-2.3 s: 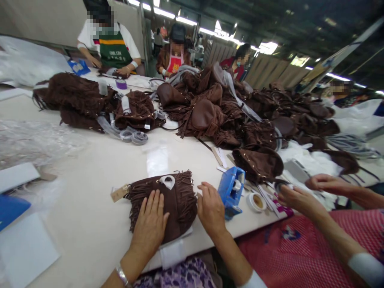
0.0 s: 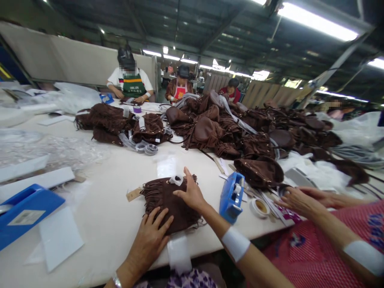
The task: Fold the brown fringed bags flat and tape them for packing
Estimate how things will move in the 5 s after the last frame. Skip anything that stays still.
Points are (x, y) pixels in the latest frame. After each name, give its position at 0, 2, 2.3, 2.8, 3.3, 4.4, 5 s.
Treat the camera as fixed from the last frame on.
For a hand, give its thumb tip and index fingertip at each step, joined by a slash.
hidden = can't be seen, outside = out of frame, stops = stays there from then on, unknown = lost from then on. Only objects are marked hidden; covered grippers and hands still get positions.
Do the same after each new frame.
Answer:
translucent wrapping strip: (167, 166) (167, 166) (167, 166) (176, 245) (178, 255) (181, 263) (179, 262)
left hand: (165, 231)/(174, 217) (168, 211)/(176, 199) (167, 210)/(176, 197) (170, 209)/(176, 197) stops

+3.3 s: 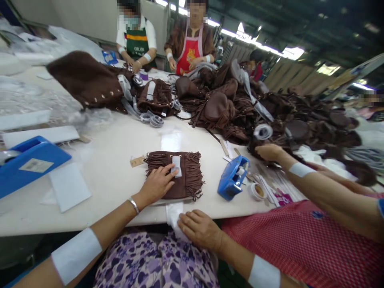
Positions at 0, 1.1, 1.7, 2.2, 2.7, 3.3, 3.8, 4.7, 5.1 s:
translucent wrapping strip: (175, 218) (178, 224) (176, 223) (175, 219) (175, 218) (174, 208) (173, 186) (175, 179) (175, 186)
left hand: (172, 182)/(179, 172) (173, 181)/(179, 172) (173, 182)/(180, 172) (181, 197)/(181, 171) (181, 196)/(180, 171) (179, 195)/(181, 169) (176, 190)/(180, 172) (169, 185)/(177, 170) (173, 188)/(179, 169)
right hand: (184, 231)/(178, 226) (189, 221)/(189, 222) (184, 217)/(185, 219) (170, 243)/(178, 248) (169, 248)/(178, 245) (169, 233)/(165, 224) (175, 171)/(174, 172) (179, 159)/(178, 160) unknown

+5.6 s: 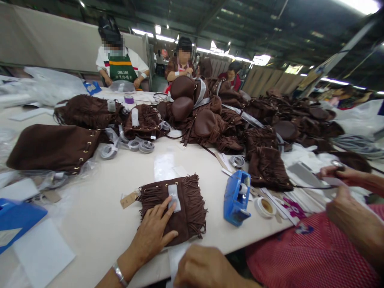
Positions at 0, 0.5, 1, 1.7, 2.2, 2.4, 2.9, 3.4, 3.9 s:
brown fringed bag: (172, 210) (170, 208) (172, 206) (171, 204) (171, 206) (170, 209) (168, 202) stops
translucent wrapping strip: (176, 258) (175, 214) (177, 209) (177, 209) (175, 208) (174, 213) (172, 198) (172, 203) (173, 202)
left hand: (172, 229)/(176, 204) (163, 224)/(173, 207) (171, 209)/(178, 195) (170, 210)/(178, 194) (169, 210)/(177, 195) (170, 210)/(177, 195) (166, 213)/(172, 200) (164, 212)/(166, 192) (165, 209)/(172, 195)
right hand: (183, 286)/outside (176, 189)/(174, 185) (179, 182)/(178, 179) (182, 173)/(184, 164) (170, 159)/(172, 160) (171, 165)/(169, 167) (171, 209)/(170, 213) (173, 214)/(170, 223) (171, 215)/(174, 225)

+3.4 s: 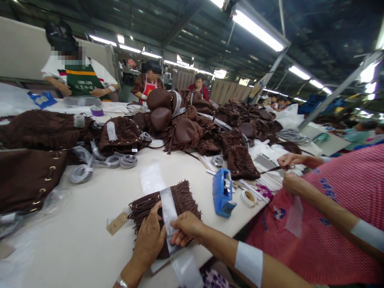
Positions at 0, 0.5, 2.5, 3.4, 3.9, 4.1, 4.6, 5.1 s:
left hand: (162, 223)/(161, 203) (161, 221)/(167, 205) (168, 221)/(169, 210) stops
right hand: (171, 223)/(170, 233) (169, 225)/(174, 234) (226, 212)/(224, 211) (172, 233)/(172, 234) (171, 234)/(173, 239) (173, 236)/(173, 241) (171, 240)/(172, 244) (170, 243)/(172, 226)

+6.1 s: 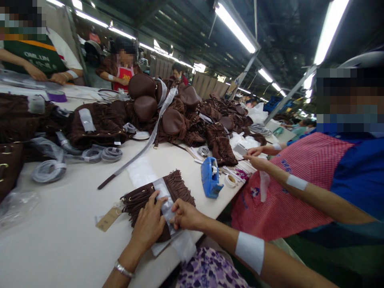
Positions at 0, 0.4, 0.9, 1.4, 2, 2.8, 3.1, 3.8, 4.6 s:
brown fringed bag: (157, 202) (157, 203) (157, 203) (157, 203) (157, 204) (162, 203) (166, 201) (165, 201) (169, 195)
translucent wrapping strip: (164, 200) (164, 200) (164, 200) (164, 199) (163, 198) (165, 197) (174, 207) (170, 203) (172, 199)
left hand: (159, 216)/(166, 200) (160, 212)/(167, 200) (162, 211)/(166, 200) (161, 212)/(166, 200) (163, 210)/(166, 202) (161, 212)/(165, 199) (164, 195)/(165, 184) (167, 197)/(157, 184) (173, 205)/(166, 191)
right hand: (171, 223)/(173, 212) (171, 225)/(173, 214) (172, 229)/(173, 217) (169, 220)/(170, 213) (170, 222)/(172, 227) (173, 220)/(169, 211) (168, 191)/(163, 176) (169, 192)/(171, 176) unknown

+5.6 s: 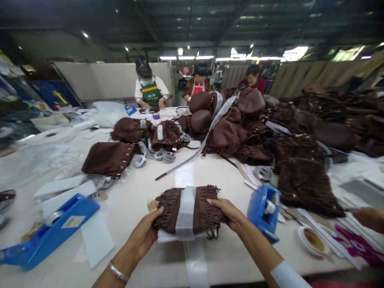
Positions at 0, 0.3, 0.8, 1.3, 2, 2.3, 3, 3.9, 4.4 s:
brown fringed bag: (187, 211) (164, 197) (139, 196) (137, 199) (139, 197) (137, 194) (135, 193) (144, 177) (137, 181)
translucent wrapping strip: (187, 212) (157, 194) (136, 191) (135, 196) (138, 197) (137, 197) (135, 197) (140, 191) (142, 187)
left hand: (165, 209)/(167, 206) (141, 189)/(148, 189) (127, 176)/(130, 177) (122, 185)/(126, 187) (123, 184)/(126, 186) (122, 184)/(124, 185) (118, 179)/(120, 185) unknown
right hand: (208, 202)/(206, 203) (186, 190)/(186, 188) (150, 204)/(157, 207) unknown

